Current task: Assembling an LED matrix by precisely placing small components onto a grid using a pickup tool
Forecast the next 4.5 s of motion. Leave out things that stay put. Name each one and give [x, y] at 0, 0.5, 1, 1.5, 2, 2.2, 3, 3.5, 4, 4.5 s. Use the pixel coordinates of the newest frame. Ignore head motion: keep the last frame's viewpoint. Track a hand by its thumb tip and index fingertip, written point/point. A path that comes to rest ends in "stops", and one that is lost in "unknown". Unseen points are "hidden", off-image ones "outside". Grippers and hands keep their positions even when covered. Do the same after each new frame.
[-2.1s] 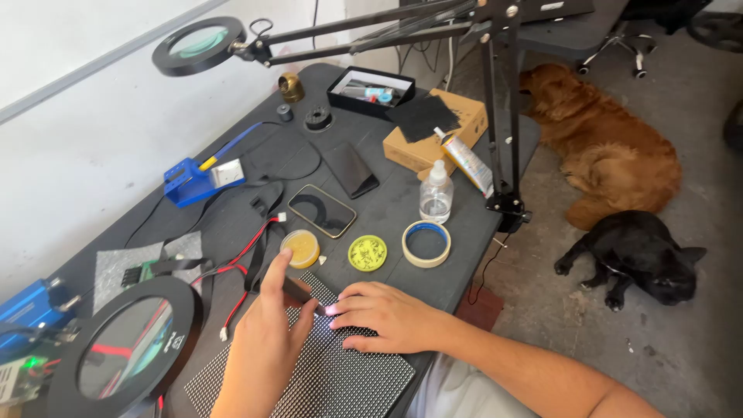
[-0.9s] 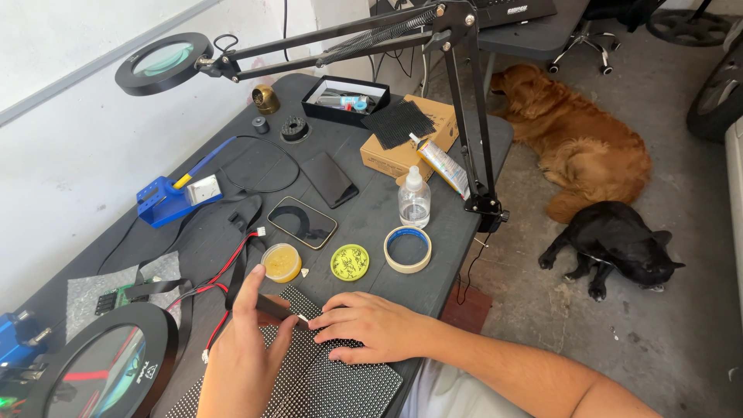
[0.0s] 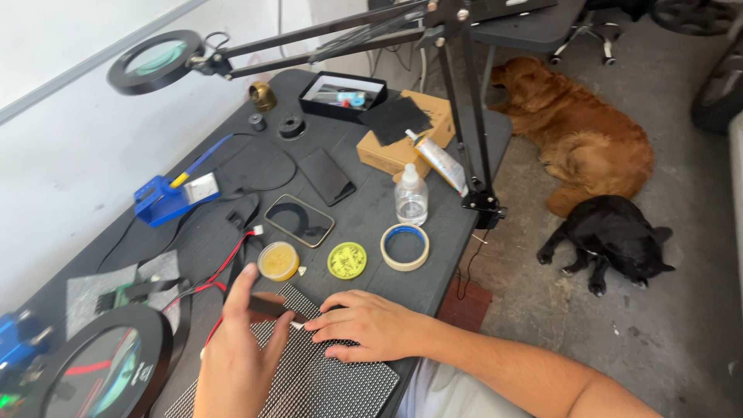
black pen-shaped pickup tool: [267, 308] [262, 289] [269, 290] [270, 289] [276, 291] [279, 287] stops
small white square pad: [297, 325] hidden hidden hidden [325, 308] stops
left hand: [290, 321]/[250, 269] [278, 307]/[254, 246] [282, 308]/[258, 253] [285, 309]/[261, 253] [290, 306]/[269, 249] [296, 302]/[270, 245] [302, 306]/[270, 248] [301, 306]/[268, 251] [304, 308]/[275, 253] [304, 310]/[275, 254]
right hand: [328, 355]/[316, 338] [317, 348]/[308, 339] [313, 332]/[319, 330] [316, 328]/[318, 323] [317, 329]/[317, 325] [320, 329]/[318, 322] [329, 330]/[320, 318] [329, 331]/[321, 320] stops

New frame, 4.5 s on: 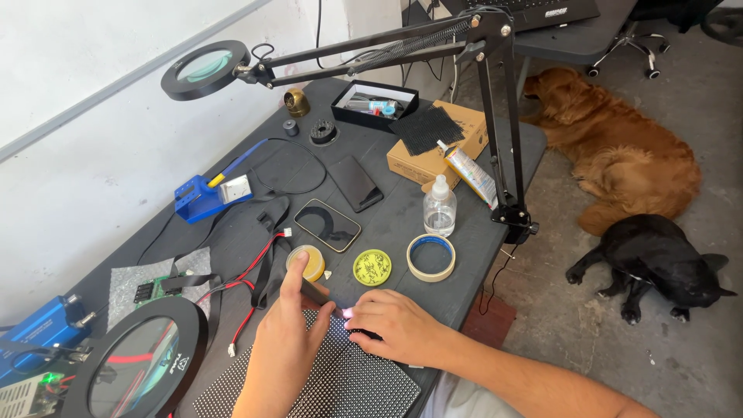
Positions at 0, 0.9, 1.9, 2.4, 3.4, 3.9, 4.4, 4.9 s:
black pen-shaped pickup tool: [311, 290] [311, 290] [283, 283] [283, 282] [303, 273] stops
small white square pad: [347, 313] hidden [321, 324] stops
left hand: [330, 313]/[305, 256] [328, 311]/[304, 255] [302, 298]/[264, 244] [302, 296]/[266, 243] [318, 293]/[292, 236] [317, 295]/[279, 237] stops

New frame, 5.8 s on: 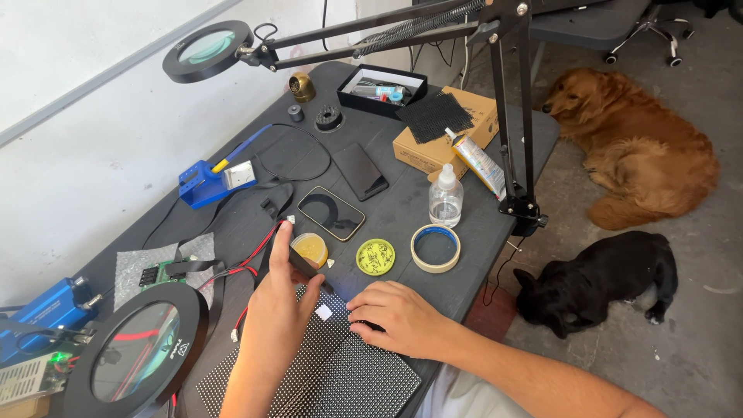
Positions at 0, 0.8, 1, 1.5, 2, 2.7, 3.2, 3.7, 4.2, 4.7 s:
black pen-shaped pickup tool: [302, 265] [303, 266] [301, 266] [294, 266] [285, 282] [269, 276] [268, 276] [258, 280] stops
left hand: [320, 283]/[286, 224] [321, 283]/[289, 225] [320, 283]/[289, 225] [315, 284]/[278, 225] [307, 296]/[266, 244] [288, 291]/[253, 233] [285, 294]/[252, 235] [272, 300]/[244, 238] stops
right hand: [350, 327]/[352, 320] [350, 353]/[335, 310] [350, 353]/[336, 310] [348, 354]/[336, 310] [348, 355]/[336, 311] [337, 346]/[328, 312] stops

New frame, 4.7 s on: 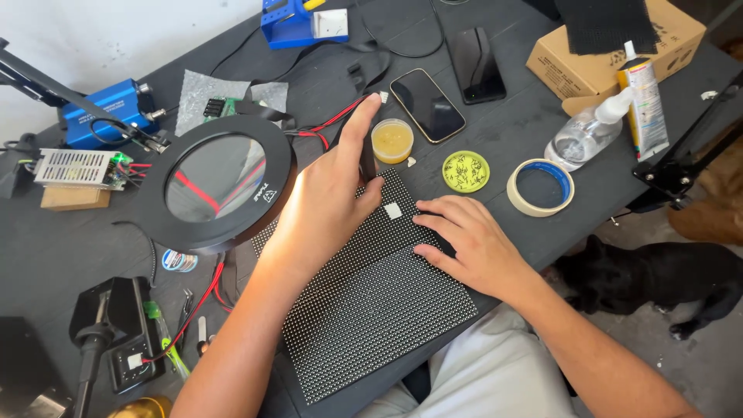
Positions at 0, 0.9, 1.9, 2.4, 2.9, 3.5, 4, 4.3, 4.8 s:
black pen-shaped pickup tool: [367, 160] [367, 171] [365, 170] [368, 171] [368, 170] [365, 174] [363, 169] [365, 168] [343, 201]
left hand: [372, 186]/[373, 99] [377, 197]/[376, 139] [377, 199]/[374, 139] [378, 198]/[378, 138] [378, 197]/[377, 139] [376, 194]/[378, 127] [357, 199]/[374, 130] [360, 200]/[374, 129] [348, 223]/[353, 152]
right hand: [416, 251]/[414, 221] [428, 259]/[427, 227] [427, 258]/[428, 227] [428, 258]/[427, 229] [427, 258]/[426, 226] [412, 253]/[414, 227] [412, 253]/[407, 223] stops

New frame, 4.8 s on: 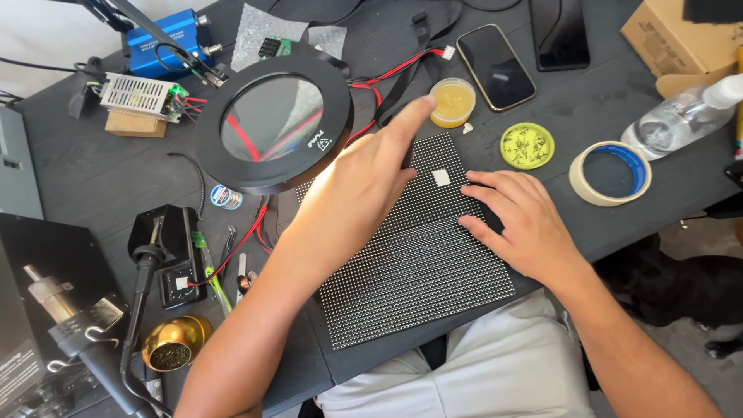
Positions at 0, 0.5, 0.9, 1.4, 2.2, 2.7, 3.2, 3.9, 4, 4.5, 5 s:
black pen-shaped pickup tool: [406, 156] [405, 140] [404, 140] [405, 144] [385, 153] [375, 158] [337, 155] [364, 156] [368, 156] [382, 150] [405, 143]
left hand: [407, 180]/[427, 103] [400, 170]/[421, 83] [399, 169]/[421, 83] [403, 170]/[421, 87] [399, 170]/[401, 156] [385, 166]/[383, 158] [330, 154]/[342, 150] [376, 176]/[374, 157] [383, 173]/[378, 157] [400, 171]/[401, 157] [410, 168]/[417, 85]
right hand: [463, 220]/[463, 190] [460, 220]/[460, 190] [461, 220]/[462, 190] [461, 219]/[461, 191] [481, 231]/[487, 197] [482, 231]/[489, 200] [483, 231]/[491, 203] [484, 233]/[491, 202] [485, 233]/[492, 202] [487, 232]/[495, 200] [463, 222]/[465, 192]

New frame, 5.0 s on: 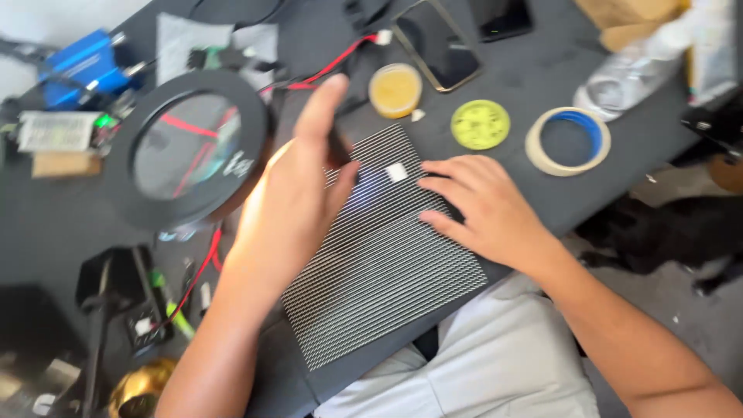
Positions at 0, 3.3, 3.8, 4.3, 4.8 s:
black pen-shaped pickup tool: [337, 149] hidden hidden [314, 160] [329, 169]
right hand: [421, 217]/[419, 185] [460, 207]/[444, 184] [462, 221]/[443, 200] [445, 249]/[443, 211] [446, 248]/[444, 208]

